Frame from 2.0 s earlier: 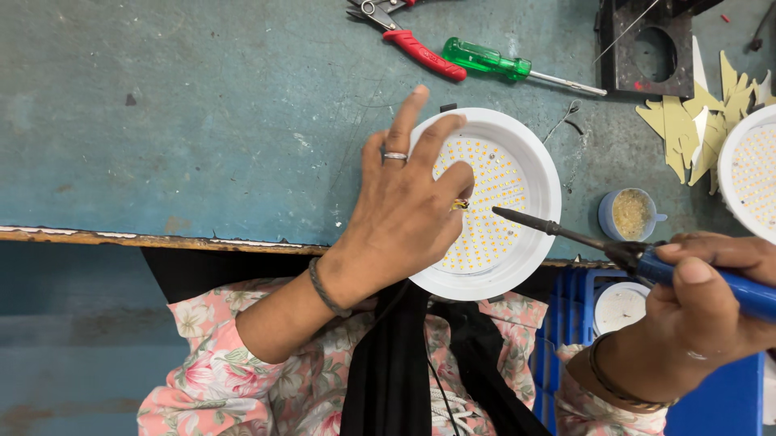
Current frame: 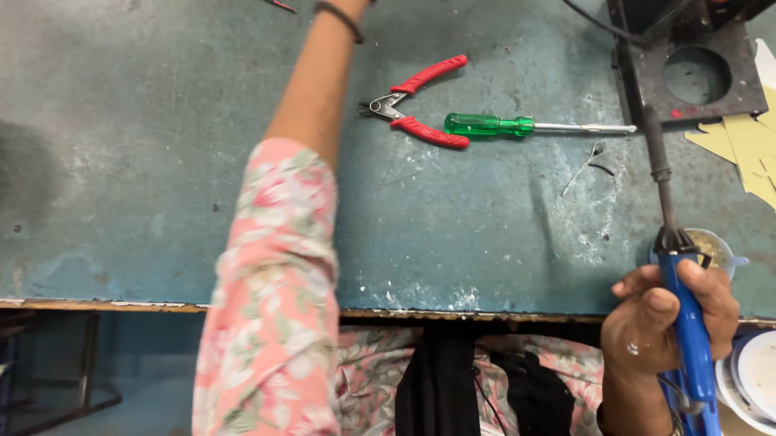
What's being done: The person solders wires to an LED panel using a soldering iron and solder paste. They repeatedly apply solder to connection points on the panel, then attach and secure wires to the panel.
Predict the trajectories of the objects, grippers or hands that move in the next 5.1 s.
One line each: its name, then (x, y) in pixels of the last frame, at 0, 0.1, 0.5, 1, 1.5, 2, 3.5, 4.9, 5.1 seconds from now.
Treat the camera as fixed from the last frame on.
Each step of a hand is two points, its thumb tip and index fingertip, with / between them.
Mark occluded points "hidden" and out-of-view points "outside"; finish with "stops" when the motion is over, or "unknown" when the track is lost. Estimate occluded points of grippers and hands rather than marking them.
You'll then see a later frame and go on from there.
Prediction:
blue soldering iron: (677, 252) (690, 255) (699, 268) (556, 278) (547, 284) (544, 286) (572, 290) (546, 204) (548, 202)
round white LED panel: hidden hidden (280, 197) (436, 276) (437, 274) (439, 274) (438, 275) (442, 254) (441, 252)
right hand: (664, 298)/(685, 274) (665, 301)/(693, 275) (650, 319)/(688, 289) (499, 317)/(543, 296) (497, 313)/(535, 301) (496, 313)/(531, 300) (510, 317)/(556, 307) (513, 269)/(532, 225) (515, 269)/(532, 225)

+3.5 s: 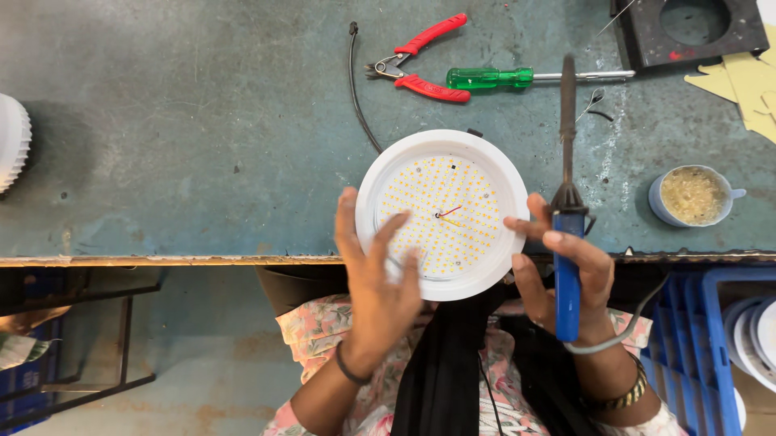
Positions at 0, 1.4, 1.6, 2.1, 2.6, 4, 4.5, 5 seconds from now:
blue soldering iron: (569, 218) (544, 140) (545, 138) (547, 139) (527, 163) outside (736, 166) (586, 140)
round white LED panel: (443, 214) (446, 197) (446, 195) (447, 196) (444, 196) (474, 180) (471, 187) (464, 182)
small blue cup of solder paste: (691, 196) (691, 196) (691, 196) (691, 196) (691, 196) (702, 196) (611, 211) (515, 196)
left hand: (412, 251)/(407, 221) (429, 207)/(443, 205) (432, 206)/(450, 196) (452, 215)/(451, 210) (446, 204)/(441, 199) (473, 196)/(466, 195) (468, 201)/(465, 196) (466, 196)/(461, 190)
right hand: (512, 252)/(552, 232) (515, 211)/(530, 158) (517, 210)/(530, 157) (517, 208)/(532, 157) (481, 212)/(507, 187) (641, 215)/(763, 188) (571, 243)/(682, 195) (501, 224)/(554, 171)

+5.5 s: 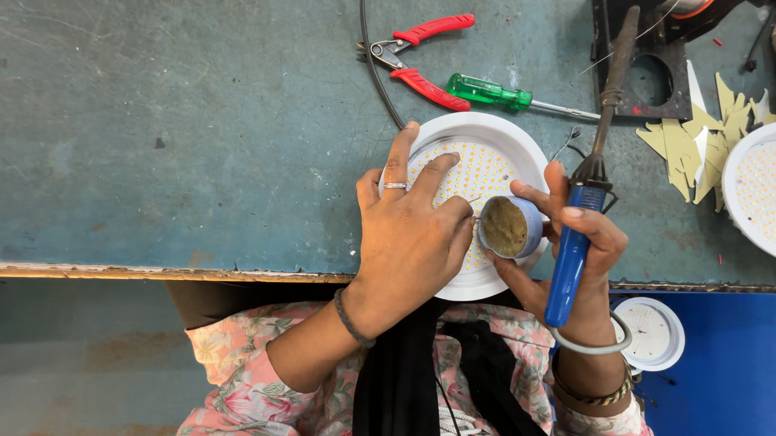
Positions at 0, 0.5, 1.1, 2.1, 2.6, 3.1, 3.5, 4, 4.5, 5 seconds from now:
blue soldering iron: (589, 190) (586, 191) (585, 193) (746, 224) (725, 240) (722, 259) (600, 268) (595, 262) (590, 261) (596, 263)
small blue cup of solder paste: (509, 228) (508, 229) (509, 231) (651, 223) (651, 225) stops
left hand: (467, 222)/(458, 214) (465, 221)/(456, 212) (464, 223)/(455, 215) (462, 229)/(459, 225) (455, 226)/(448, 227) (453, 223)/(446, 227) (454, 224)/(450, 224) stops
right hand: (489, 255)/(565, 219) (487, 254)/(562, 220) (488, 257)/(564, 221) (612, 241)/(731, 238) (612, 236)/(733, 230) (710, 300)/(722, 255) (638, 277)/(652, 265) (617, 256)/(617, 244) stops

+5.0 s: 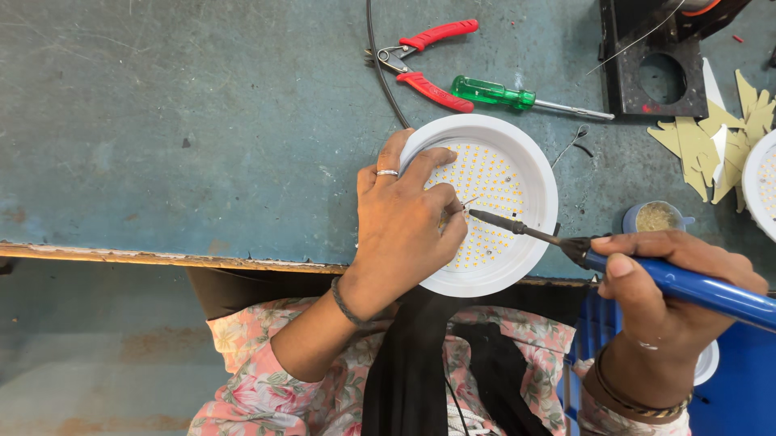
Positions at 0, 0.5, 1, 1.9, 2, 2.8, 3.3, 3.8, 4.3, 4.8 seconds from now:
blue soldering iron: (594, 257) (583, 254) (607, 258) (610, 252) (623, 252) (560, 188) (573, 175) (584, 207) (579, 207) (576, 213)
round white LED panel: (467, 206) (467, 205) (467, 206) (465, 206) (465, 206) (470, 229) (467, 252) stops
left hand: (454, 214)/(449, 214) (452, 210)/(447, 210) (452, 213)/(447, 213) (451, 215)/(447, 213) (451, 215)/(447, 213) (446, 263)/(460, 224) (443, 275)/(473, 237) (451, 273)/(469, 227) (461, 267)/(468, 226) (464, 265)/(472, 228)
right hand: (611, 249)/(613, 242) (596, 247)/(600, 245) (628, 251)/(625, 245) (632, 247)/(632, 245) (654, 254)/(654, 256) (526, 247)/(554, 205) (525, 234)/(571, 192) (517, 263)/(577, 231) (518, 263)/(571, 232) (516, 268)/(570, 232)

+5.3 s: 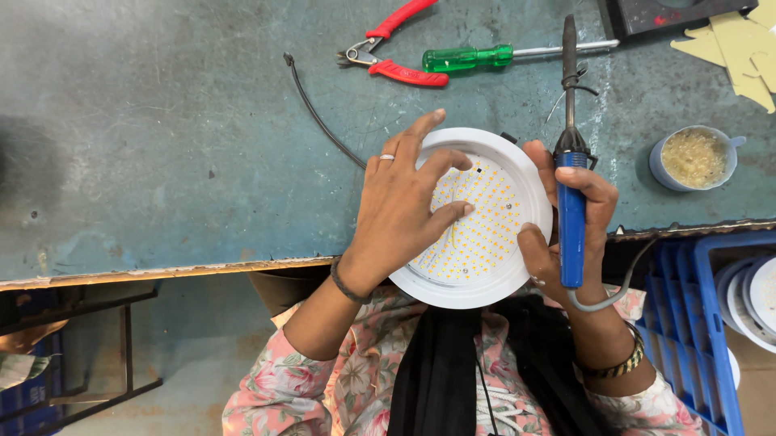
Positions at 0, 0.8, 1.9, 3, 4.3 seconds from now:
blue soldering iron: (571, 156) (570, 121) (551, 160) (613, 142) outside
round white LED panel: (461, 218) (462, 213) (461, 213) (473, 187) (490, 189)
small blue cup of solder paste: (694, 159) (694, 159) (694, 159) (694, 159) (730, 161)
left hand: (467, 214)/(461, 170) (461, 230)/(458, 223) (456, 224)/(452, 216) (468, 191)/(459, 187) (482, 198)/(479, 194)
right hand: (525, 227)/(564, 176) (526, 205)/(563, 143) (505, 210)/(530, 182) (528, 206)/(583, 174) (668, 198)/(753, 147)

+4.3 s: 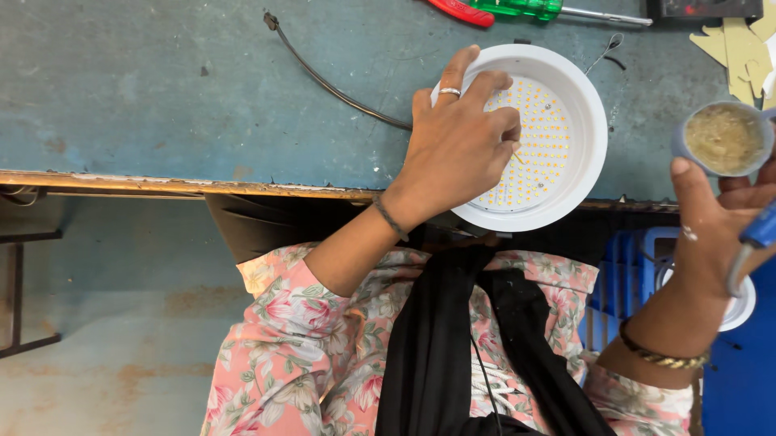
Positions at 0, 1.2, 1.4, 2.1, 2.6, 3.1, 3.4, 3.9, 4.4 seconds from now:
blue soldering iron: (764, 225) (645, 82) (636, 85) (624, 92) (622, 92) outside outside outside (722, 167)
small blue cup of solder paste: (723, 139) (561, 140) (555, 142) (548, 147) (545, 147) (663, 131) (698, 151) (703, 145) (703, 145)
left hand: (506, 146)/(505, 142) (503, 150)/(500, 142) (502, 150)/(496, 144) (506, 141)/(496, 135) (504, 144)/(496, 135) (497, 143)/(493, 140) (495, 145)/(490, 142) stops
right hand: (664, 168)/(745, 128) (550, 182)/(628, 108) (546, 183)/(619, 112) (540, 186)/(606, 118) (538, 184)/(605, 118) (633, 168)/(772, 122) (660, 182)/outside (664, 175)/outside outside/(764, 167)

